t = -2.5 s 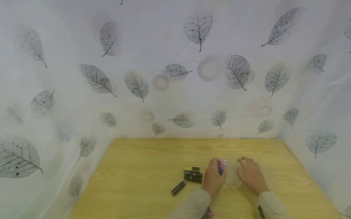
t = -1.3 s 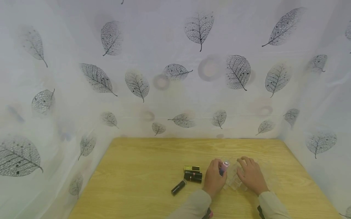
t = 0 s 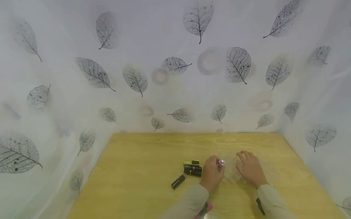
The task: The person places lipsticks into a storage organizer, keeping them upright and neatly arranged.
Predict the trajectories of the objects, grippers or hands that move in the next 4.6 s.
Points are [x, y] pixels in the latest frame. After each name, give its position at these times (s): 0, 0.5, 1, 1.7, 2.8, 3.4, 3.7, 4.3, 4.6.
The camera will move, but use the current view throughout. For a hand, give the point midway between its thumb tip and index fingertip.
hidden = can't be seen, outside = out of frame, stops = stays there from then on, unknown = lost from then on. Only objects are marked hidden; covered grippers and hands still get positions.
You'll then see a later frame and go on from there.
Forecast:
left hand: [222, 165] [221, 166] [221, 166] [221, 167] [213, 177] [207, 187] [205, 189] [204, 192] [204, 194]

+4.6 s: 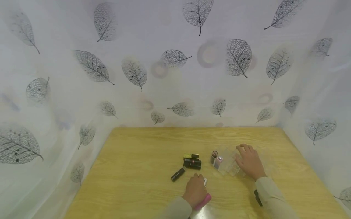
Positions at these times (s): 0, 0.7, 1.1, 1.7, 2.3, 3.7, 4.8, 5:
silver metallic lipstick: [205, 182] [205, 182] [205, 182] [206, 183] [205, 184] [212, 172] [211, 168] [210, 168]
left hand: [203, 187] [202, 187] [202, 187] [202, 188] [201, 186] [212, 174] [211, 170] [210, 169]
right hand: [237, 152] [237, 152] [237, 152] [237, 152] [237, 152] [237, 152] [215, 165] [213, 167]

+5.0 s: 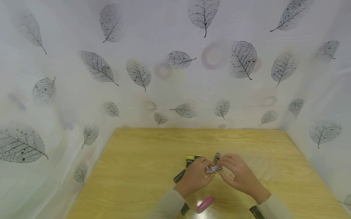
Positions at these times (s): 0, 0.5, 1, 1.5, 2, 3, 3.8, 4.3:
silver metallic lipstick: [214, 170] [214, 168] [216, 163] [213, 162] [213, 162] [214, 162] [220, 162] [222, 162]
left hand: [214, 172] [216, 170] [218, 165] [216, 164] [215, 164] [217, 163] [223, 164] [226, 165]
right hand: [217, 169] [216, 170] [217, 170] [227, 162] [246, 152] [247, 157] [256, 158] [256, 156]

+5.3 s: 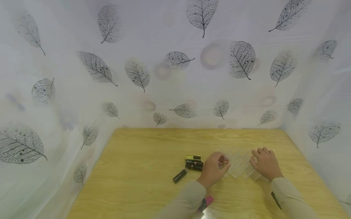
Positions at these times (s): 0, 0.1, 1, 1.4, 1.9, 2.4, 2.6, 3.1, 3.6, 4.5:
left hand: [229, 163] [229, 163] [232, 161] [231, 163] [230, 164] [229, 165] [228, 165] [227, 164] [225, 163] [215, 162]

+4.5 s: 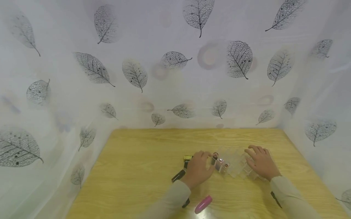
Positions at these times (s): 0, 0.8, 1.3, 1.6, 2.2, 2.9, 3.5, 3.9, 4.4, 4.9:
magenta lipstick: [203, 204] [203, 204] [208, 200] [209, 202] [207, 204] [204, 200] [203, 177] [204, 170] stops
left hand: [213, 162] [213, 192] [213, 201] [211, 205] [208, 206] [210, 201] [206, 177] [207, 171] stops
right hand: [246, 155] [246, 155] [246, 155] [246, 155] [250, 153] [252, 151] [239, 151] [221, 162] [213, 169] [213, 170]

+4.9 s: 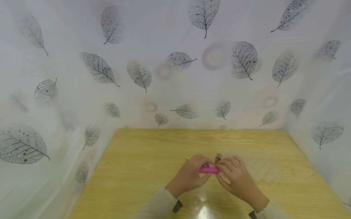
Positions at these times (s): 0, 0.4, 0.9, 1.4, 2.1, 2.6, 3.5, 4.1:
magenta lipstick: [209, 170] [211, 167] [214, 165] [213, 162] [210, 164] [210, 165] [211, 163] [215, 150]
left hand: [212, 170] [216, 168] [217, 168] [216, 165] [213, 167] [213, 168] [213, 165] [218, 152]
right hand: [216, 171] [214, 173] [213, 171] [218, 168] [266, 156] [279, 163] stops

